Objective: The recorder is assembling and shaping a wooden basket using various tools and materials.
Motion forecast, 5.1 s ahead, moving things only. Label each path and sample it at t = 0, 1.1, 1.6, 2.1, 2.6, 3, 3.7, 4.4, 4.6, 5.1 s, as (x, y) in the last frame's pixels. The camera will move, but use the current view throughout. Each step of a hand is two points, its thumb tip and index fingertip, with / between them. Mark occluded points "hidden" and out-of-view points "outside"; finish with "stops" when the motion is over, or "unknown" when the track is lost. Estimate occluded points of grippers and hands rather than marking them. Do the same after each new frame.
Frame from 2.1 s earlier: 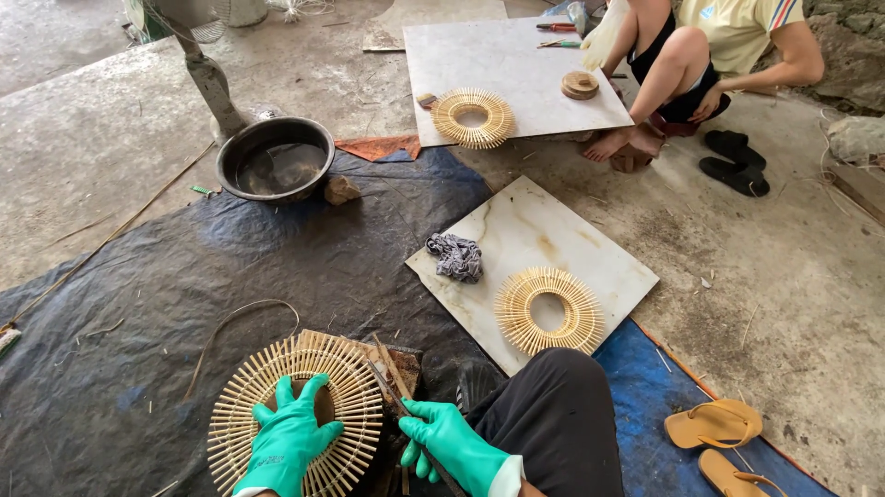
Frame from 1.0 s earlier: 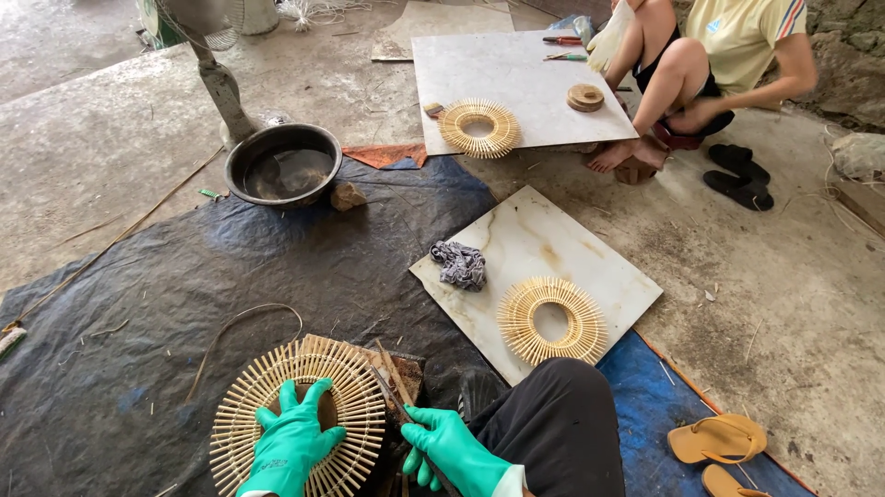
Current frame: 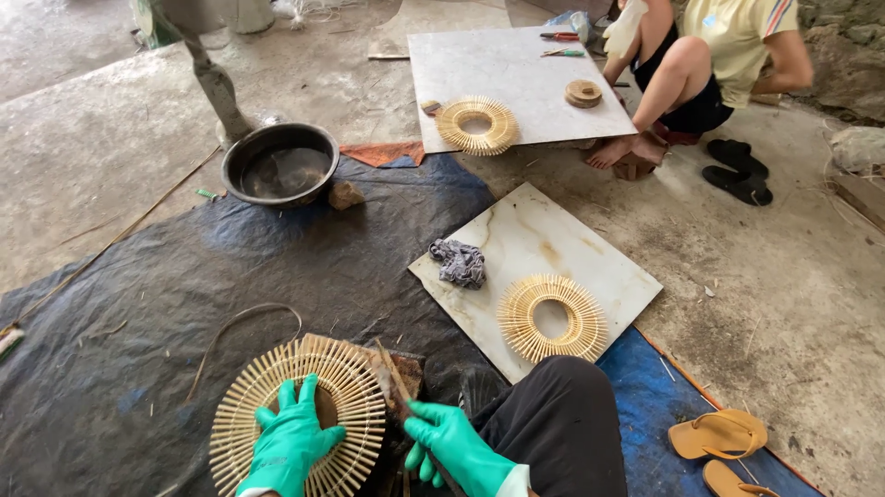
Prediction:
spoked bamboo basket ring: (299, 421) (310, 407) (311, 407) (309, 409) (309, 407) (312, 408) (315, 401) (316, 397) (311, 398) (302, 401)
long dark metal rod: (422, 436) (466, 438) (460, 435) (457, 439) (456, 435) (456, 434) (457, 435) (447, 427) (438, 424) (458, 388)
left hand: (345, 436)/(310, 380) (350, 410)/(329, 365) (350, 420)/(319, 362) (347, 413)/(326, 366) (347, 424)/(317, 362) (345, 429)/(325, 362) (342, 425)/(287, 382) (346, 415)/(284, 383) (346, 409)/(280, 385) (326, 429)/(264, 403)
right hand: (410, 423)/(407, 405) (427, 399)/(423, 387) (424, 401)/(418, 389) (424, 397)/(421, 384) (422, 403)/(415, 391) (420, 402)/(415, 390) (418, 393)/(415, 379) (416, 392)/(413, 380) (410, 394)/(408, 381) (437, 351)/(424, 361)

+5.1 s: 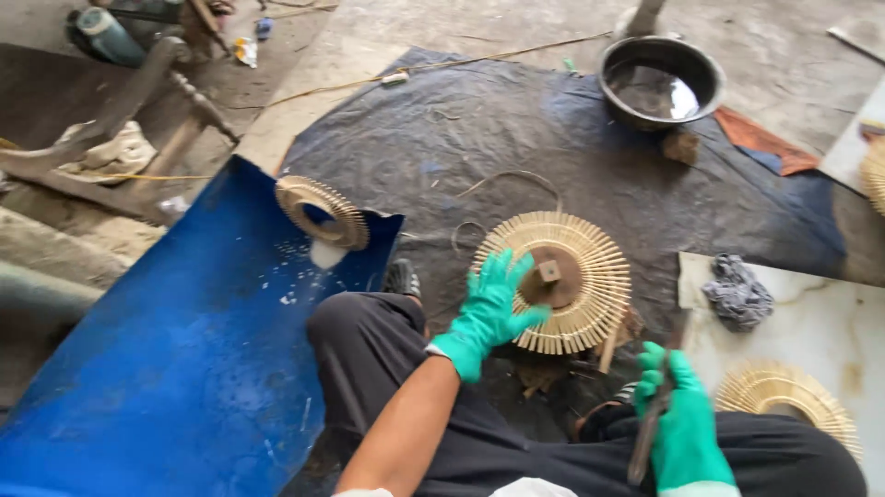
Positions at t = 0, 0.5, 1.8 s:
spoked bamboo basket ring: (552, 282) (566, 292) (568, 291)
long dark metal rod: (660, 399) (676, 411) (762, 302)
left hand: (550, 316)/(527, 258) (463, 259)/(484, 275) (495, 308)/(496, 295)
right hand: (674, 354)/(648, 349) (686, 358)/(664, 354) (747, 257)/(769, 223)

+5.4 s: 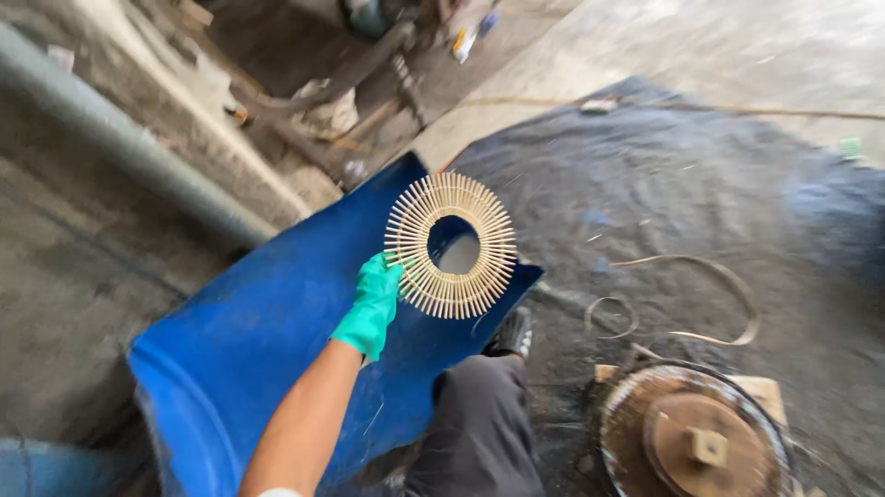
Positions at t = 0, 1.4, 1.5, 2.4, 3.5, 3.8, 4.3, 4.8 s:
spoked bamboo basket ring: (451, 246) (862, 490) (859, 484) (871, 479) outside (867, 491) outside outside
left hand: (405, 265)/(408, 253) (705, 479)/(723, 449) (698, 472)/(715, 442) (717, 466)/(728, 428) (729, 477)/(741, 440) (716, 461)/(727, 425) (728, 480)/(737, 439) (726, 471)/(734, 432)

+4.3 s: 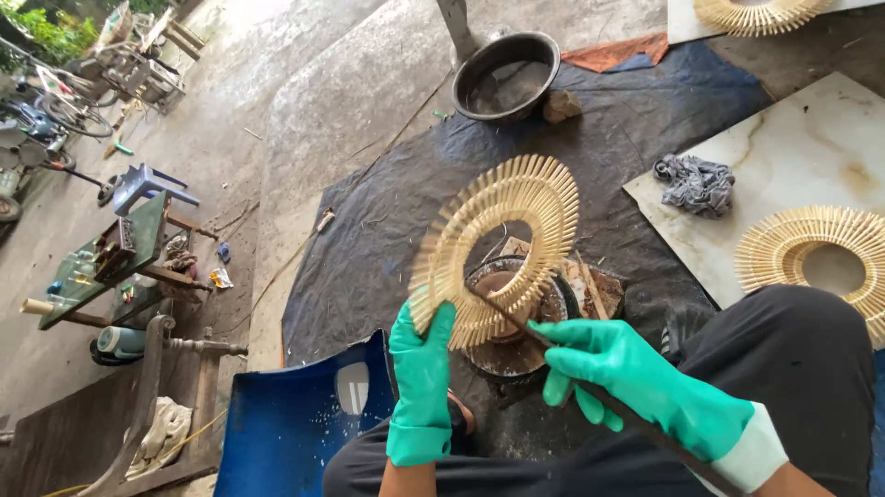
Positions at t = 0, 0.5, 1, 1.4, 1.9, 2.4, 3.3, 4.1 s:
spoked bamboo basket ring: (494, 251) (476, 244) (484, 249) (480, 242) (488, 253) (484, 241) (497, 245) (475, 246)
right hand: (550, 352)/(532, 335) (545, 341)/(527, 317) (550, 343)/(530, 325) (549, 346)/(530, 326) (543, 337)/(524, 319) (551, 339)/(530, 324) (545, 346)/(524, 329) (550, 338)/(529, 321)

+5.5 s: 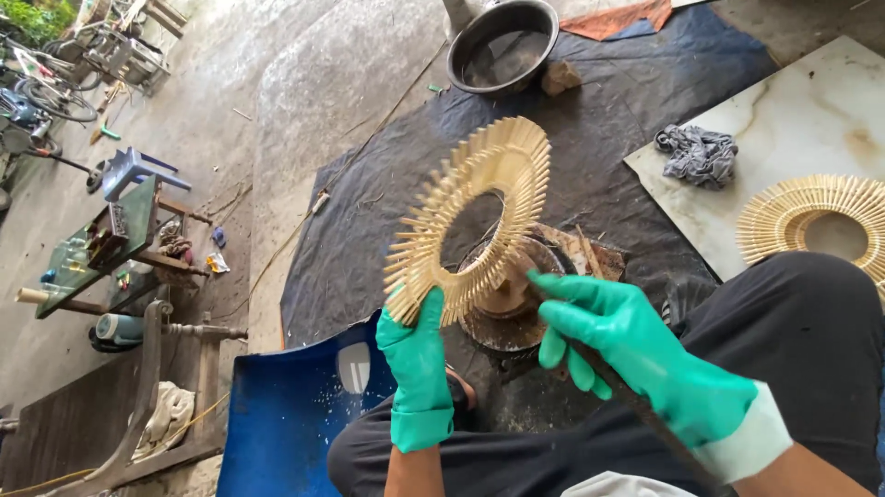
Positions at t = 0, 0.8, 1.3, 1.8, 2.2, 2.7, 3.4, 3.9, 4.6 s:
long dark metal rod: (610, 373) (599, 373) (586, 363) (595, 360) (594, 379) (591, 370) (610, 378) (599, 374) (590, 369)
right hand: (544, 310)/(527, 290) (541, 320)/(520, 304) (537, 312)/(518, 301) (545, 313)/(526, 293) (541, 326)/(522, 303) (537, 316)/(521, 297) (541, 329)/(523, 310) (537, 310)/(520, 294) (534, 317)/(517, 303)

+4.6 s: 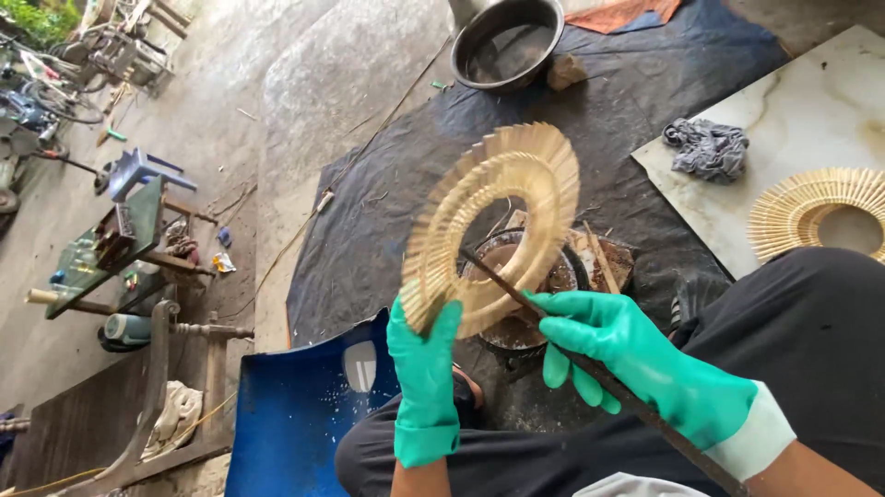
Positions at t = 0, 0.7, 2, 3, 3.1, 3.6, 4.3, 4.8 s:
spoked bamboo basket ring: (491, 231) (480, 223) (500, 236) (500, 245) (490, 248) (474, 234) (491, 313) (471, 340)
long dark metal rod: (603, 371) (620, 388) (607, 369) (602, 365) (593, 362) (642, 376) hidden hidden
left hand: (446, 299)/(426, 281) (436, 297)/(423, 282) (444, 304)/(431, 289) (442, 307)/(428, 293) (451, 315)/(433, 297) (431, 310)/(415, 294) (455, 365)/(450, 338) (433, 366)/(414, 357)
right hand: (546, 318)/(527, 303) (551, 328)/(529, 303) (547, 317)/(527, 306) (549, 320)/(530, 307) (550, 318)/(526, 303) (576, 309)/(555, 287) (586, 303)/(591, 270) (567, 282)/(577, 266)

